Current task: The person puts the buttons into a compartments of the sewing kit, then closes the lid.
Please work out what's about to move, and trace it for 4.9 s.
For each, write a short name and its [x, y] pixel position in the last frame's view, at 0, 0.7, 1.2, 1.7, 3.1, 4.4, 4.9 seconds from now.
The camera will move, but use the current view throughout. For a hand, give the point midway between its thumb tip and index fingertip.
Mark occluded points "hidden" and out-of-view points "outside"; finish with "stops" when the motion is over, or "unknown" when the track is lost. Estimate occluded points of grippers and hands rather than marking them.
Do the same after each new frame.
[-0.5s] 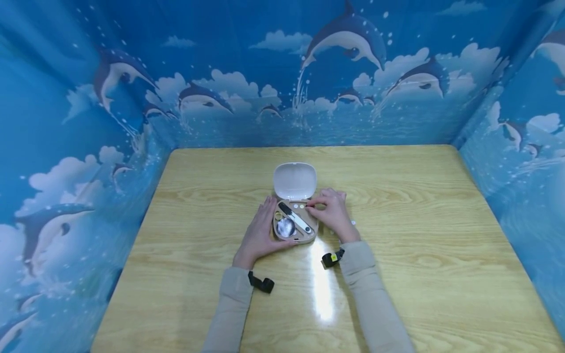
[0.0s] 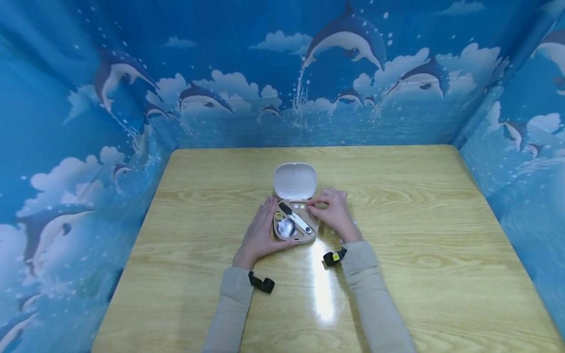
right hand: [306, 207] [320, 200] [337, 203] [349, 211] [354, 223] [356, 218] [354, 213]

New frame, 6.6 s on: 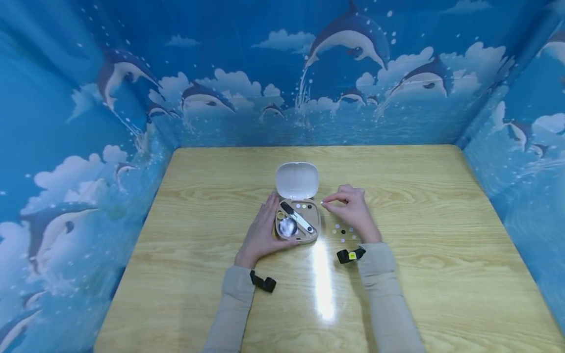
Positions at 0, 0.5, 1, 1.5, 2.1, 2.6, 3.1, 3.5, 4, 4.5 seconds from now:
right hand: [322, 204] [315, 210] [313, 210] [312, 211] [312, 210] [319, 204] [333, 205] [340, 211] [343, 218] [345, 222]

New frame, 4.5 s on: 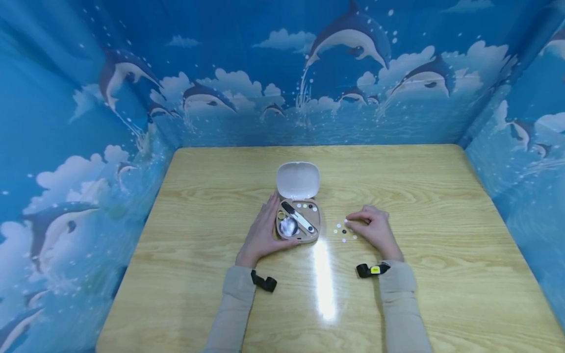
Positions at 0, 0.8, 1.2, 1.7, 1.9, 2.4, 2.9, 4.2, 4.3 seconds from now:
white button: [346, 221] [345, 221] [346, 221] [346, 220] [345, 221] [345, 220] [346, 220] [329, 206] [325, 205]
right hand: [346, 222] [345, 222] [345, 222] [346, 222] [346, 222] [346, 222] [346, 222] [329, 207] [325, 206]

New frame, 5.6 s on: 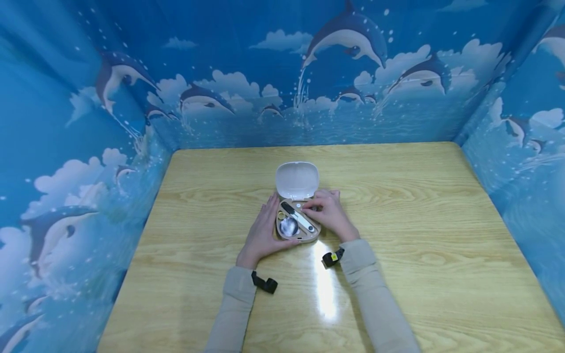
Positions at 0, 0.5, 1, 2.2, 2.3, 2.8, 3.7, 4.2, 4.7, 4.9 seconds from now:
right hand: [302, 210] [302, 210] [304, 206] [336, 209] [336, 211] [337, 220] stops

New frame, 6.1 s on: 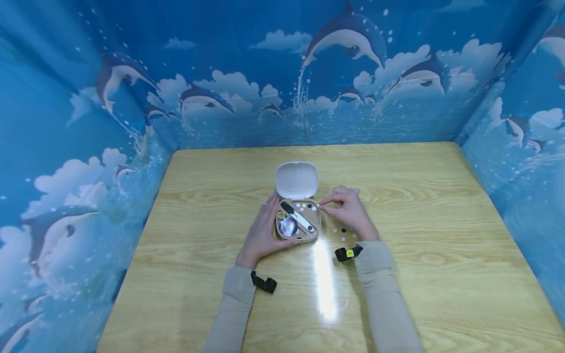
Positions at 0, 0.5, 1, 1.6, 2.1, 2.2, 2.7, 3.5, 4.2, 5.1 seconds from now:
white button: [318, 205] [309, 209] stops
right hand: [319, 207] [308, 211] [306, 211] [307, 210] [310, 206] [312, 205] [326, 203] [334, 220] [333, 230] [334, 230]

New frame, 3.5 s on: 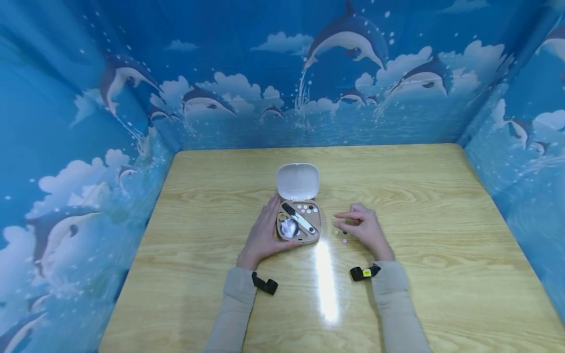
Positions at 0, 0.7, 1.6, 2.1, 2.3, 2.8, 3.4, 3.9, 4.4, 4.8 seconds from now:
white button: [335, 232] [335, 232] [333, 230] [332, 230] [332, 229] [333, 231] [332, 229] [332, 228] [331, 226] [330, 218]

